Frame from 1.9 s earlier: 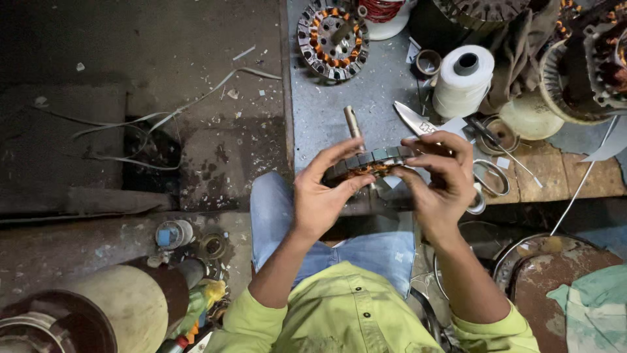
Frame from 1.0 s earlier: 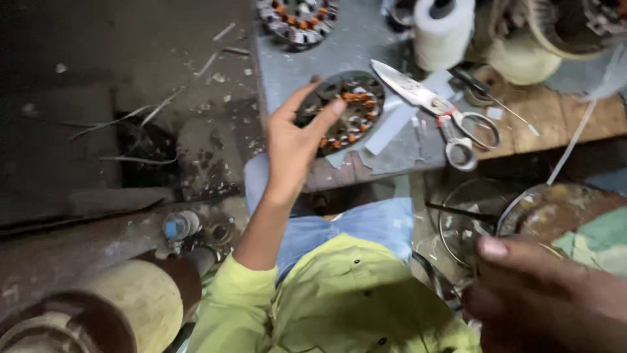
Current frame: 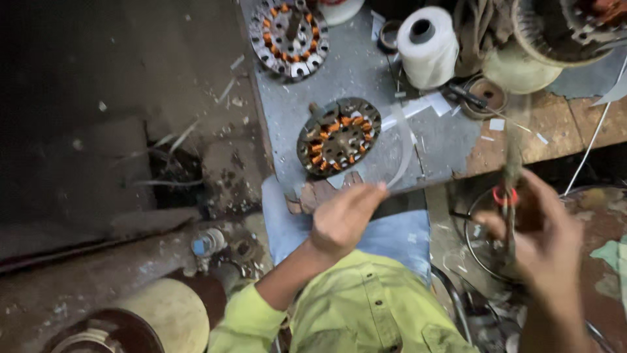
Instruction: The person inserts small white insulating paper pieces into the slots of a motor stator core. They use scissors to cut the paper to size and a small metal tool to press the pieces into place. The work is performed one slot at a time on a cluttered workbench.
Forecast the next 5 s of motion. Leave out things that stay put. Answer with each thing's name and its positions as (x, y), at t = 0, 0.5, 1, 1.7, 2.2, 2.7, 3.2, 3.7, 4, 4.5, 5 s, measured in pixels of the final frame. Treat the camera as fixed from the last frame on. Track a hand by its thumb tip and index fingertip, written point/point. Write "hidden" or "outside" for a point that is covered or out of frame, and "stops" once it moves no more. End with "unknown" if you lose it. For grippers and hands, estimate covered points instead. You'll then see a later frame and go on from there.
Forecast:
stator core with copper coils and shaft: (339, 136) (339, 136) (339, 136) (339, 136) (339, 136) (339, 136) (339, 136) (339, 136) (339, 136) (339, 136) (351, 149)
large silver scissors: (510, 181) (413, 234) (432, 197) (433, 122) stops
long white paper strip: (405, 147) (417, 162) (399, 148) (411, 143) stops
small white paper piece: hidden hidden (367, 187) (394, 213) (394, 219) (400, 222) (396, 216) (408, 219) (400, 213) (392, 209) (420, 182)
left hand: (374, 199)/(378, 187) (373, 192)/(369, 174) (363, 192)/(365, 177) (384, 220)/(385, 211) (384, 225)/(387, 219) (394, 224)/(393, 214) (382, 222)/(384, 212) (383, 231)/(385, 218) (386, 223)/(390, 212) (386, 213)/(388, 204) (357, 146)/(343, 125)
right hand: (480, 223)/(518, 178) (415, 293)/(411, 229) (422, 241)/(430, 199) (410, 218)/(406, 213) (411, 222)/(409, 218) (412, 220)/(409, 214) (407, 216)/(408, 207) (420, 217)/(418, 210) (410, 215)/(412, 207) (398, 215)/(398, 203) (421, 188)/(426, 169)

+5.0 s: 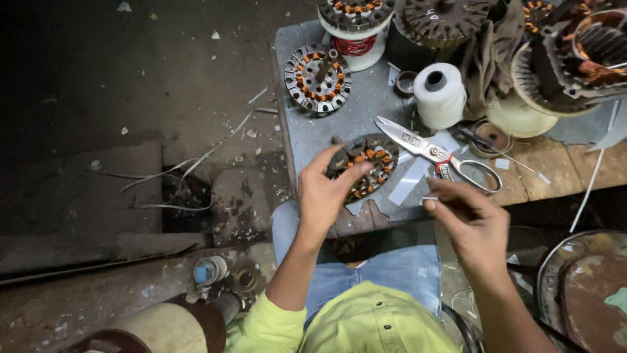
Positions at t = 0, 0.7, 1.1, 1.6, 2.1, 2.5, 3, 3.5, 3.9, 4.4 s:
stator core with copper coils and shaft: (363, 167) (367, 190) (369, 193) (371, 195) (372, 195) (373, 193) (372, 192) (370, 203) (371, 202) (366, 198)
small white paper piece: (429, 199) (378, 199) (377, 204) (383, 206) (378, 204) (379, 200) (376, 205) hidden hidden hidden
left hand: (369, 163)/(356, 145) (369, 212)/(358, 180) (369, 216)/(360, 183) (372, 216)/(360, 187) (372, 214)/(364, 186) (371, 209)/(364, 184) (375, 217)/(366, 187) (380, 232)/(369, 202) (382, 230)/(369, 201) (380, 216)/(360, 187)
right hand: (431, 205)/(434, 187) (390, 216)/(380, 200) (390, 217)/(384, 205) (389, 214)/(388, 205) (384, 209)/(382, 200) (378, 209)/(374, 198) (375, 208)/(408, 175) (391, 209)/(389, 195) (390, 213)/(391, 194) (381, 207)/(375, 186)

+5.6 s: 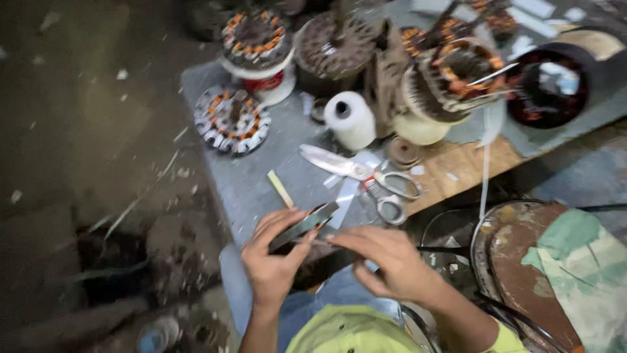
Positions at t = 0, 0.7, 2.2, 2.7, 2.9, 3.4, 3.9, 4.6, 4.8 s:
stator core with copper coils and shaft: (304, 226) (318, 206) (337, 217) (330, 213) (330, 214) (331, 213) (334, 214) (313, 189) (315, 196)
black-handled screwdriver: (345, 245) (367, 202) (375, 248) hidden hidden hidden hidden (433, 261) (432, 233)
left hand: (312, 233)/(299, 213) (318, 218)/(303, 198) (319, 237)/(313, 211) (326, 232)/(308, 209) (324, 229)/(309, 210) (326, 230)/(311, 210) (331, 235)/(314, 210) (307, 206)/(276, 174) (311, 214)/(289, 184)
right hand: (361, 259)/(338, 234) (368, 207)/(343, 200) (368, 232)/(351, 227) (363, 230)/(353, 223) (364, 234)/(352, 224) (364, 239)/(350, 223) (367, 233)/(348, 225) (417, 263)/(412, 243) (414, 249)/(405, 241)

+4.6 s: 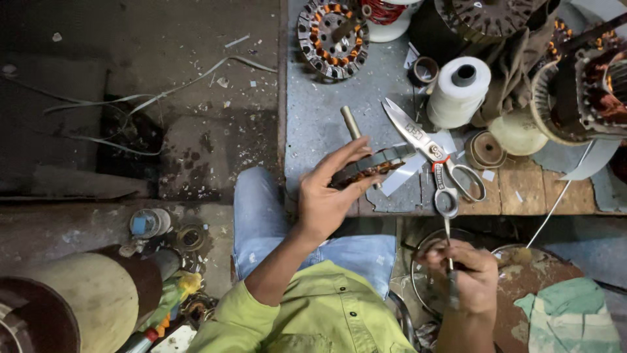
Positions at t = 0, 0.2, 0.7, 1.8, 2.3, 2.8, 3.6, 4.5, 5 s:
stator core with copper coils and shaft: (372, 166) (372, 173) (374, 176) (370, 170) (355, 145) stops
large silver scissors: (434, 153) (434, 153) (434, 153) (434, 153) (434, 153) (443, 155) (389, 251) (425, 182) (427, 154)
black-handled screwdriver: (452, 275) (473, 248) (459, 182) (396, 237) (448, 142) (449, 154) stops
small white paper piece: hidden hidden hidden hidden hidden hidden hidden (376, 196) (394, 225)
left hand: (376, 179)/(362, 135) (379, 188)/(373, 150) (382, 195)/(381, 158) (378, 176)/(376, 152) (361, 144)/(343, 114) (380, 218)/(392, 191) (370, 195)/(371, 179) (369, 201)/(373, 187) (386, 227)/(389, 218)
right hand: (446, 271)/(451, 251) (465, 257)/(461, 246) (427, 172)/(450, 176) (403, 210)/(409, 211) (470, 163)/(477, 146) (463, 207)/(464, 160) (382, 296)/(387, 244) (419, 221)/(441, 179) (400, 225)/(400, 220)

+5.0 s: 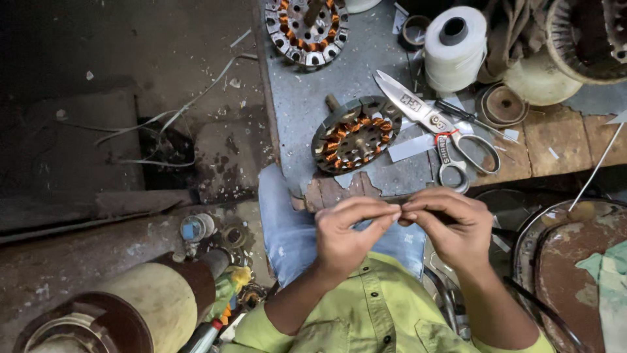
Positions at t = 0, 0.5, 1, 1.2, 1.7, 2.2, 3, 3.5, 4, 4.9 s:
stator core with copper coils and shaft: (357, 134) (357, 134) (357, 134) (357, 134) (357, 134) (357, 134) (352, 145) (363, 167) (364, 171) (365, 173)
small white paper piece: (401, 212) (392, 225) (387, 225) (388, 218) (394, 220) (397, 217) (437, 182) (389, 185) (381, 183) (373, 181)
left hand: (390, 216)/(391, 206) (384, 226)/(389, 216) (376, 225)/(383, 215) (373, 224)/(370, 202) (381, 223)/(385, 215) (381, 222)/(385, 213) (358, 146)/(348, 123) (365, 189)/(357, 156) (366, 192)/(357, 160) (365, 188)/(360, 161)
right hand: (411, 210)/(409, 205) (405, 227)/(405, 220) (401, 234)/(404, 226) (410, 226)/(404, 216) (398, 224)/(397, 216) (403, 218)/(403, 211) (441, 182)/(448, 170) (394, 190)/(394, 187) (396, 192)/(388, 184) (389, 199)/(376, 179)

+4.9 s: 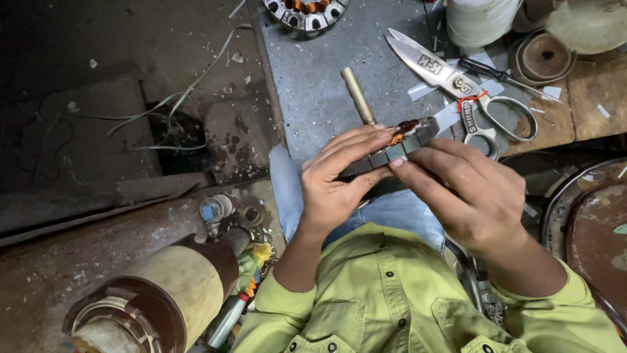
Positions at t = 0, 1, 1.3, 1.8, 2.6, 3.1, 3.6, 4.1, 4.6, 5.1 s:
stator core with copper coils and shaft: (388, 150) (386, 161) (377, 159) (374, 142) (377, 149) (376, 149) (383, 156) (378, 154) (377, 151) (389, 156)
black-handled screwdriver: (503, 77) (503, 77) (503, 77) (479, 107) (444, 153) (431, 149) (442, 170) (452, 192) (463, 214) hidden
small white paper piece: (398, 161) (390, 175) (384, 167) hidden hidden hidden hidden hidden hidden hidden
left hand: (388, 168)/(382, 138) (399, 196)/(385, 166) (396, 192)/(380, 155) (385, 161)/(373, 125) (387, 162)/(376, 131) (387, 162)/(376, 132) (396, 176)/(375, 142) (391, 175)/(376, 147) (391, 173)/(373, 141) (402, 175)/(386, 152)
right hand: (416, 180)/(402, 160) (399, 180)/(407, 161) (427, 175)/(430, 142) (503, 82)/(512, 46) (446, 167)/(433, 149) (453, 176)/(413, 147) (429, 186)/(417, 163) (430, 196)/(417, 170) (435, 194)/(421, 165) (446, 197)/(427, 175)

